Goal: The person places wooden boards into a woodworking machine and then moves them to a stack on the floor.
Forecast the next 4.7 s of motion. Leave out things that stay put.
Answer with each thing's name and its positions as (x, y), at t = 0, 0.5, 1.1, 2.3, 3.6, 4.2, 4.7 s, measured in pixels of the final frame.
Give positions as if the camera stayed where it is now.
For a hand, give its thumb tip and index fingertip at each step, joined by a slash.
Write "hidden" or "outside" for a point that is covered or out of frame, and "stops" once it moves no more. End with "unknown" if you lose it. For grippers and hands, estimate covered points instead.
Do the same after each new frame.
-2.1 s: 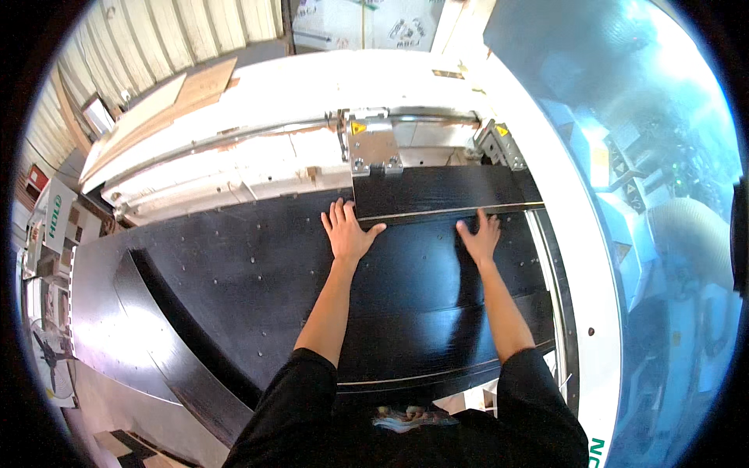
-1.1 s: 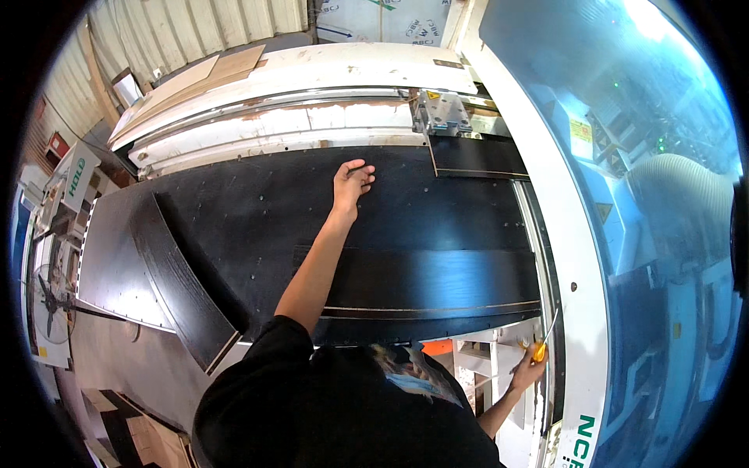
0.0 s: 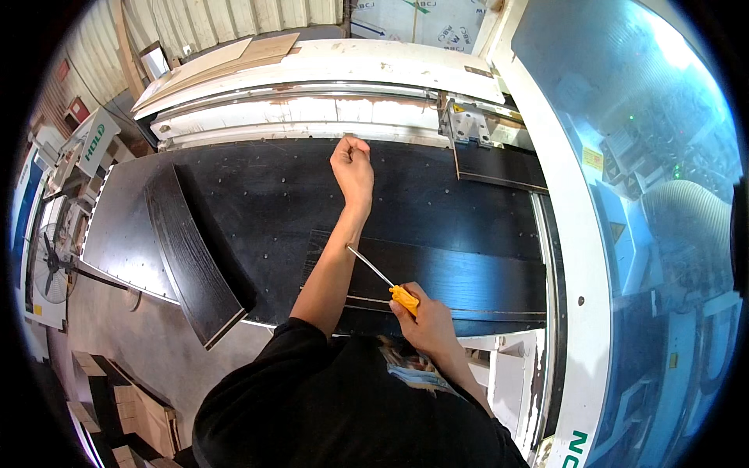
yellow air blow gun: (405, 298) (409, 301) (403, 307) (404, 302) (413, 297) (428, 292) (429, 293)
left hand: (358, 150)/(367, 151) (360, 160)/(370, 160) (352, 166)/(360, 166) (358, 172)/(366, 172) (357, 169)/(366, 170) (420, 198)/(433, 194) (437, 228)/(449, 221)
right hand: (395, 302)/(402, 292) (396, 306)/(406, 295) (392, 314)/(402, 301) (393, 305)/(406, 292) (402, 300)/(410, 293) (417, 291)/(423, 286) (415, 294)/(422, 292)

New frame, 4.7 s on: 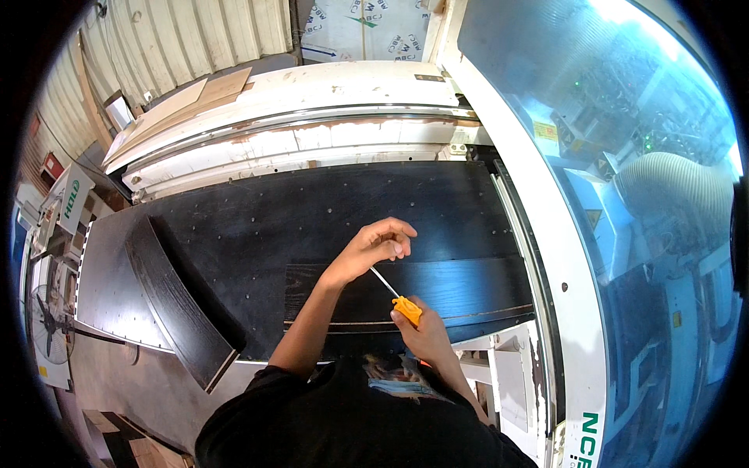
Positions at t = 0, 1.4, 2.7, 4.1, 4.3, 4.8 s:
yellow air blow gun: (407, 309) (396, 317) (378, 332) (374, 338) (375, 339) (383, 334)
left hand: (401, 247)/(412, 237) (365, 232)/(386, 227) (353, 216)/(364, 223) (358, 217)/(366, 223) stops
right hand: (393, 313)/(401, 309) (385, 320)/(391, 314) (368, 339)/(377, 325) (366, 347)/(374, 330) (366, 350)/(373, 335) (374, 343)/(382, 327)

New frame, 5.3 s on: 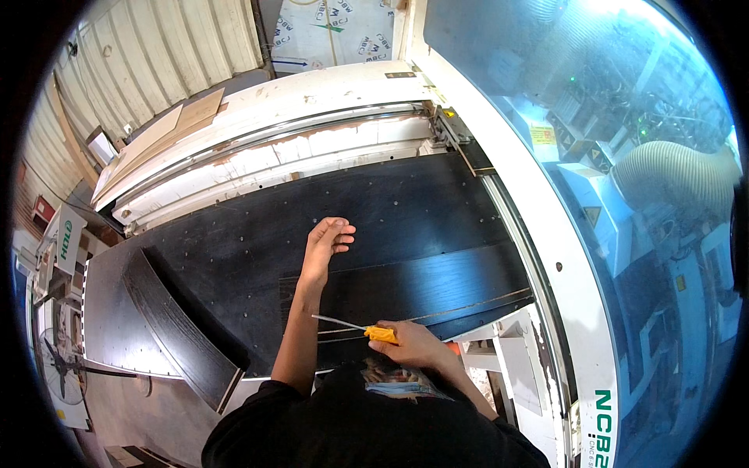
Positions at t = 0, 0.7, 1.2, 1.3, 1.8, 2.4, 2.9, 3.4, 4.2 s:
black wood-grain board: (476, 158) (476, 158) (476, 158) (476, 158) (476, 158) (404, 166) (383, 202) (383, 207) (392, 202)
yellow air blow gun: (379, 333) (381, 337) (383, 327) (387, 316) (431, 289) (432, 303) (424, 247) (394, 232) (391, 315)
left hand: (339, 222)/(348, 225) (331, 224)/(341, 227) (330, 224)/(340, 227) (332, 225)/(342, 227) (350, 227)/(356, 224) (376, 183)/(365, 166) (349, 230)/(342, 207) (345, 230)/(337, 208) (336, 229)/(333, 208)
right hand: (369, 346)/(378, 327) (372, 347)/(379, 330) (373, 335)/(383, 320) (377, 325)/(387, 313) (421, 294)/(430, 293) (421, 316)/(423, 323) (424, 257)/(436, 257) (391, 246)/(405, 247) (383, 325)/(392, 324)

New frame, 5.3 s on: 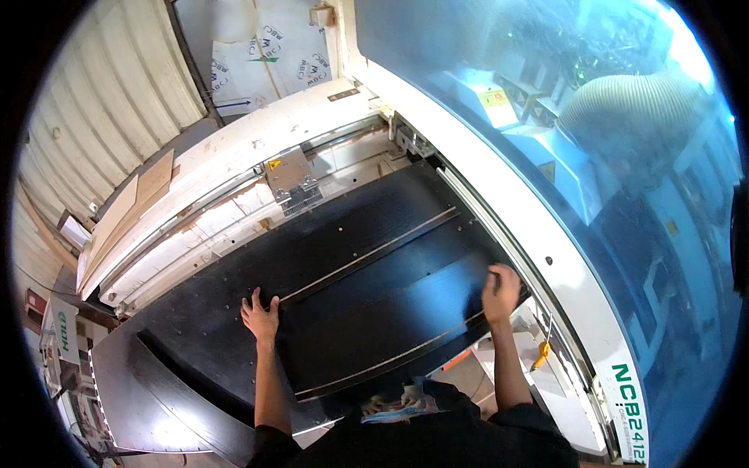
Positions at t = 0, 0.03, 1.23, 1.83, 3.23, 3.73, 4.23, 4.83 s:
black wood-grain board: (351, 242) (350, 243) (300, 366) (215, 414) (180, 408) (178, 389) stops
black wood-grain board: (398, 322) (398, 322) (398, 322) (398, 322) (374, 310) (360, 222) (364, 196) (364, 193)
left hand: (276, 300)/(255, 288) (276, 300)/(256, 289) (217, 399)/(214, 401) (224, 416)/(201, 420) (200, 415)/(184, 419) (292, 293)/(277, 273) (307, 256)/(299, 242) (314, 252)/(290, 241)
right hand: (492, 278)/(495, 270) (481, 270)/(484, 262) (429, 271)/(434, 269) (348, 410)/(348, 408) (406, 338)/(396, 316) (375, 246)/(370, 225) (392, 211)/(408, 193) (392, 212)/(415, 187)

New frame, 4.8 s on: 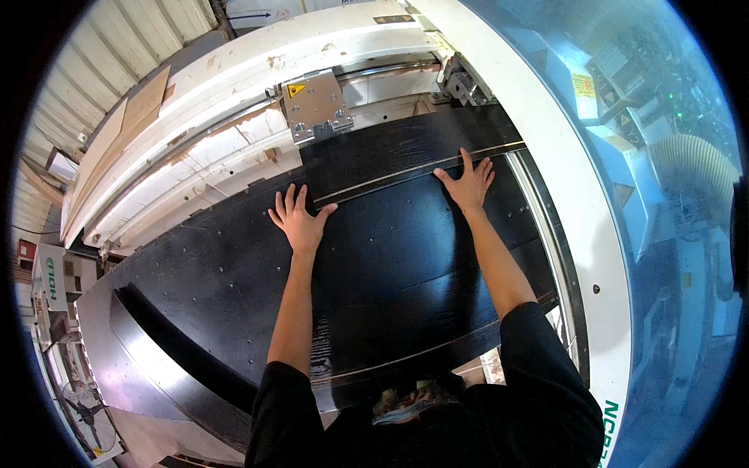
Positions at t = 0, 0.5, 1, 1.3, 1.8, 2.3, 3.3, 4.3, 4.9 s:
black wood-grain board: (412, 147) (397, 153) (393, 152) (395, 151) (411, 151) (469, 149) stops
yellow air blow gun: (553, 363) (553, 363) (553, 363) (553, 363) (553, 363) (553, 363) (553, 351) (468, 348) (440, 358)
left hand: (332, 206)/(304, 187) (340, 205)/(310, 188) (340, 202)/(306, 191) (342, 204)/(308, 194) (337, 206)/(306, 193) (333, 203)/(300, 180) (380, 280)/(365, 246) (372, 266)/(361, 245) (367, 268)/(359, 249)
right hand: (434, 171)/(465, 148) (441, 172)/(470, 148) (443, 171)/(470, 145) (445, 171)/(472, 147) (439, 173)/(467, 150) (407, 256)/(418, 228) (546, 343)/(556, 340) (454, 348)/(458, 343) (426, 366)/(441, 351)

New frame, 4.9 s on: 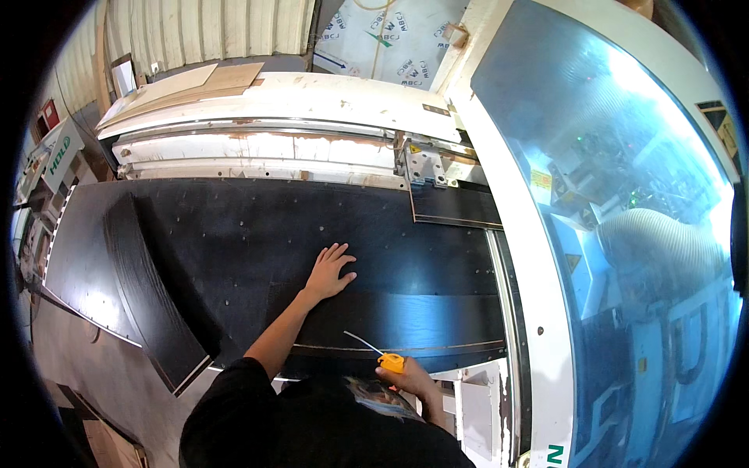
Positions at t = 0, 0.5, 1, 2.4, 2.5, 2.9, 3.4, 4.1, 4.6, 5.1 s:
yellow air blow gun: (392, 363) (406, 350) (402, 349) (403, 348) (403, 348) (408, 348) stops
right hand: (377, 370)/(392, 370) (394, 354)/(405, 358) (386, 353)/(400, 358) (386, 351)/(402, 358) (386, 351)/(400, 359) (391, 356)/(397, 360) stops

